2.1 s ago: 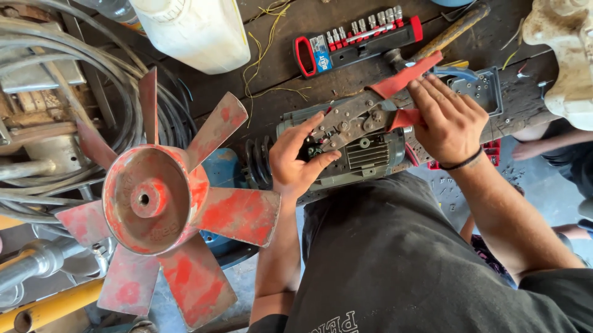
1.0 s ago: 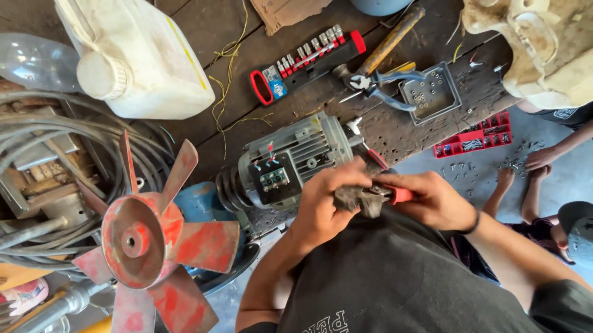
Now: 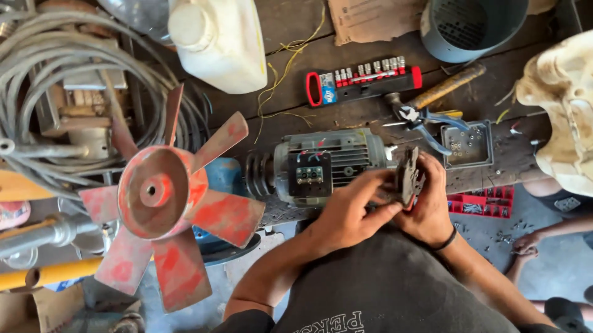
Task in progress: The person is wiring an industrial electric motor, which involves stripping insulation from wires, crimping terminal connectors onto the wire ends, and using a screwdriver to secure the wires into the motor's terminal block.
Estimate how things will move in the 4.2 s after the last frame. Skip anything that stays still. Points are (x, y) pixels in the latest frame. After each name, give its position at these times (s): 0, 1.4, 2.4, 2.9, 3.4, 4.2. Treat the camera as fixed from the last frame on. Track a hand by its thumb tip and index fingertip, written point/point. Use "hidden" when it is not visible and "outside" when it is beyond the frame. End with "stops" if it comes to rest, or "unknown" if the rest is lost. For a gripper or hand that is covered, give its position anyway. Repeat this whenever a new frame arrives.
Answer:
red-handled crimping tool: (409, 179) (361, 165) (360, 161) (364, 157) (362, 150) (365, 147)
left hand: (398, 202)/(394, 177) (308, 164)/(310, 161) (309, 166)/(311, 161) (310, 166)/(310, 161) (306, 166)/(308, 159) (313, 172)/(311, 161)
right hand: (387, 201)/(422, 157) (368, 166)/(362, 133) (377, 157)/(363, 131) (372, 157)/(379, 125) (376, 144)/(377, 127) (381, 143)/(387, 127)

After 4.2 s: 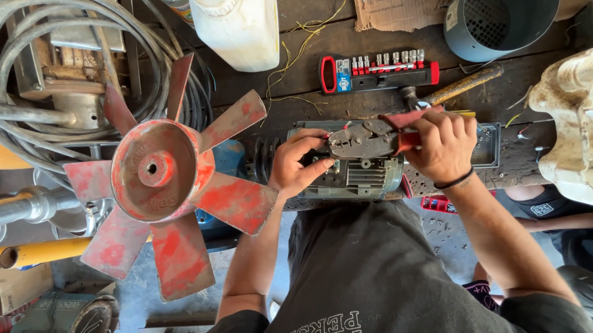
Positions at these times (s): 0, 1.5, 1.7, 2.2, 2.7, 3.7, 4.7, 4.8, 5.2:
red-handled crimping tool: (385, 137) (477, 202) (491, 210) (443, 183) (439, 189) (485, 189) (450, 201) (446, 199) (422, 196)
motor wire with red ring terminal: (327, 144) (328, 142) (326, 137) (320, 143) (320, 143) (320, 143) (317, 139) stops
left hand: (332, 159)/(330, 147) (326, 145)/(327, 142) (328, 147)/(326, 132) (384, 240)/(381, 185) (419, 242)/(432, 188) (406, 232)/(413, 199) (338, 174)/(331, 154) (331, 158)/(311, 128) (308, 142)/(314, 140)
right hand: (403, 134)/(412, 118) (487, 217)/(486, 192) (506, 216)/(487, 208) (465, 193)/(433, 186) (458, 198)/(445, 182) (454, 211)/(445, 189) (425, 257)/(411, 187) (424, 258)/(407, 191) (412, 247)/(403, 205)

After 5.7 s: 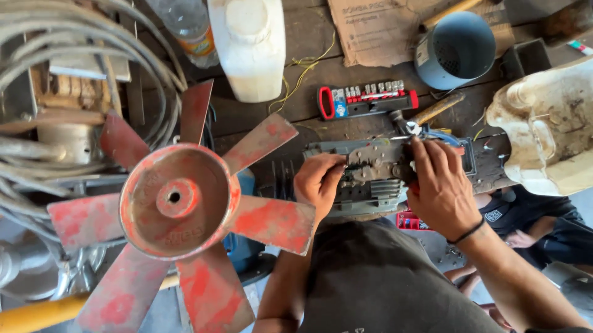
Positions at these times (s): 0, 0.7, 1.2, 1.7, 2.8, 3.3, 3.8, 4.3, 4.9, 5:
red-handled crimping tool: (403, 159) (398, 156) (393, 153) (394, 152) (393, 147) (389, 147) (394, 150) (394, 136) (485, 173) (491, 194)
motor wire with red ring terminal: (346, 165) (339, 164) (338, 163) (335, 164) hidden hidden hidden hidden (356, 154) (356, 154)
left hand: (342, 163)/(344, 156) (336, 165)/(338, 159) (335, 167)/(336, 159) (336, 167)/(335, 159) (353, 176)/(332, 138) (358, 176)/(341, 146) (365, 180)/(346, 148) (359, 179)/(337, 147) (369, 194)/(350, 163) (413, 222)/(402, 191)
right hand: (417, 182)/(416, 136) (423, 160)/(411, 128) (423, 153)/(406, 123) (410, 138)/(407, 124) (394, 133)/(403, 124) (404, 134)/(412, 110) (405, 138)/(420, 120) (411, 141)/(427, 109) (471, 185)/(491, 152) (481, 213)/(487, 169)

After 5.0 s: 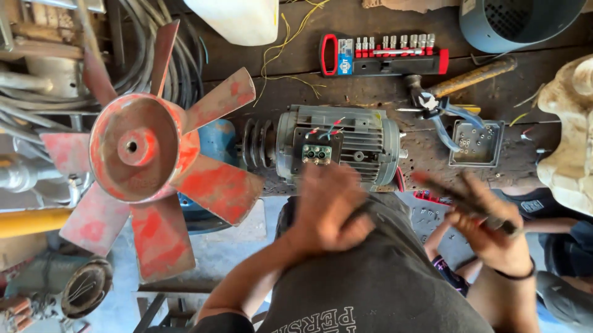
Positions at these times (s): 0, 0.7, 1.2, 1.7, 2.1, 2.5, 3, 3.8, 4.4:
red-handled crimping tool: (468, 203) (401, 177) (459, 203) (394, 176) (364, 158) (367, 152) (367, 148) (365, 144) (369, 138)
left hand: (367, 213)/(356, 181) (411, 193)/(407, 183) (428, 233)/(442, 194) (314, 134)/(314, 130) (303, 133)/(308, 130) (305, 136)/(308, 128) stops
right hand: (453, 219)/(470, 173) (393, 222)/(434, 166) (420, 203)/(470, 166) (394, 200)/(415, 153) (378, 168)/(384, 128) (387, 172)/(384, 120) (387, 155)/(381, 114) (379, 148)/(380, 113) (386, 141)/(398, 115)

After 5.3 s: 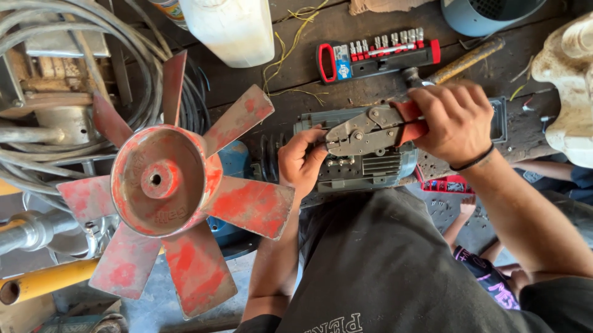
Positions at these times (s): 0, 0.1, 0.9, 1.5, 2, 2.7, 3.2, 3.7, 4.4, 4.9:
red-handled crimping tool: (387, 126) (386, 123) (446, 122) (496, 55) (377, 18) (386, 18) stops
motor wire with red ring terminal: (325, 142) (322, 139) (323, 134) (323, 132) (314, 140) (332, 125) (320, 127) (324, 125) (325, 132) (329, 133)
left hand: (325, 145)/(325, 134) (323, 145)/(323, 135) (321, 145)/(321, 139) (323, 137)/(318, 134) (312, 139)/(313, 134) (332, 128)/(333, 120) (331, 128)/(327, 120) (327, 129)/(327, 118) (328, 133)/(328, 119) (331, 137)/(330, 133)
right hand: (396, 112)/(415, 95) (406, 113)/(429, 105) (484, 119)/(480, 107) (507, 72)/(503, 75) (413, 18)/(400, 23) (384, 146)/(379, 136) (328, 140)/(319, 122) (330, 128)/(327, 126) (365, 122)/(366, 110) (426, 115)/(444, 76)

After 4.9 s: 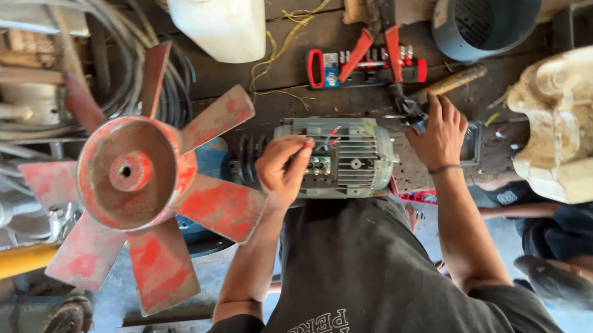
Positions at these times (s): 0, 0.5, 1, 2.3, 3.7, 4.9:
blue-handled cutting pliers: (422, 122) (450, 129) (340, 150) (310, 132) (352, 72) (330, 138)
motor wire with red ring terminal: (309, 143) (300, 134) (294, 145) (289, 149) (291, 143) (299, 148)
left hand: (310, 148)/(309, 144) (302, 143)/(299, 135) (294, 152)/(296, 147) (292, 154)/(293, 153) (294, 151)/(294, 149) (299, 151)/(302, 147)
right hand: (408, 132)/(430, 97) (450, 131)/(439, 118) (366, 134)/(348, 119) (321, 91)/(328, 112) (363, 89)/(357, 71) (354, 122)/(345, 117)

